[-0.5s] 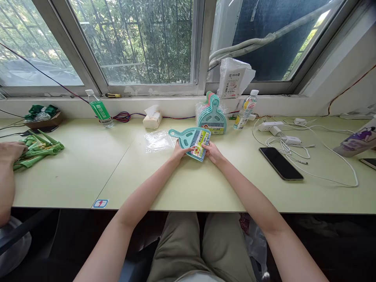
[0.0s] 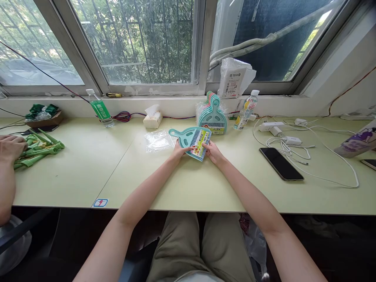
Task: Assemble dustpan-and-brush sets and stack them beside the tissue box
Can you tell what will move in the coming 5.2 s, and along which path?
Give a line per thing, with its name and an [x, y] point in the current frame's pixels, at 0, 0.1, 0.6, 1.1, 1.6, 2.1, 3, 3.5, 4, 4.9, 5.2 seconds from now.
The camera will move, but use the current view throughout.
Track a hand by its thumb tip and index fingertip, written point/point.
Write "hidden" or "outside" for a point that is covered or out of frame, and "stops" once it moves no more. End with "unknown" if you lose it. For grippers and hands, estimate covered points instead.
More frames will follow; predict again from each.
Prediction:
teal dustpan-and-brush set with yellow label: [195, 143] [195, 142] [195, 142] [195, 142] [196, 142] [196, 141] [193, 143] [199, 139] [197, 138] [197, 132] [196, 132]
clear plastic bag: [159, 141] [159, 141] [159, 141] [159, 141] [159, 141] [156, 142] [164, 132] [170, 132] [182, 128] [191, 128] [190, 127]
left hand: [194, 148]/[187, 139] [194, 148]/[187, 138] [194, 148]/[187, 138] [194, 148]/[187, 139] [194, 144]/[188, 137] [173, 142]/[164, 133] [172, 139]/[176, 134] [174, 141]/[181, 137] [188, 142]/[191, 137] [190, 138]/[194, 139] [186, 135]/[192, 135]

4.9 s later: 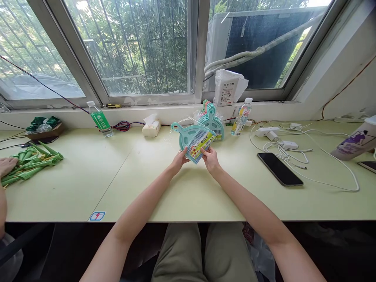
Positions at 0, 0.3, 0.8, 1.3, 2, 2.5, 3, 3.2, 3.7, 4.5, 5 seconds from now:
clear plastic bag: [189, 136] [187, 136] [189, 137] [191, 137] [192, 138] [194, 138] [198, 139] [195, 141] [195, 142] [195, 143] [197, 147]
left hand: [188, 146]/[192, 146] [184, 144]/[190, 143] [193, 149]/[195, 146] [197, 155]/[192, 146] [196, 152]/[194, 149] [196, 151]/[192, 146] [197, 150]/[198, 148] [190, 148]/[188, 144] [192, 149]/[191, 145] [191, 150]/[191, 146] [194, 154]/[191, 150]

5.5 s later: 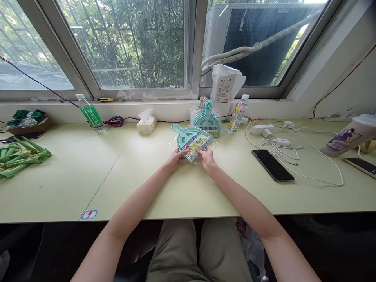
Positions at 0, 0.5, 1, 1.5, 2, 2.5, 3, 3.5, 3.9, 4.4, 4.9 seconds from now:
teal dustpan-and-brush set with yellow label: [193, 141] [192, 141] [178, 135] [186, 141] [190, 142] [197, 135] [208, 131] [208, 125] stops
clear plastic bag: [194, 144] [193, 144] [180, 138] [187, 144] [190, 144] [197, 137] [208, 132] [207, 125] stops
left hand: [190, 151]/[190, 147] [189, 152]/[189, 149] [174, 145]/[177, 141] [177, 149]/[181, 146] [181, 155]/[186, 153] [190, 154]/[177, 135] [195, 145]/[196, 144] [194, 137]/[194, 133] [193, 134]/[190, 130] [193, 132]/[192, 133] [188, 130]/[182, 125]
right hand: [196, 148]/[199, 144] [195, 150]/[198, 146] [210, 141]/[208, 132] [206, 139]/[204, 140] [205, 140]/[205, 134] [209, 140]/[209, 135] [220, 141]/[221, 137] [220, 134]/[220, 130] [220, 130]/[219, 127] [222, 128]/[218, 126] unknown

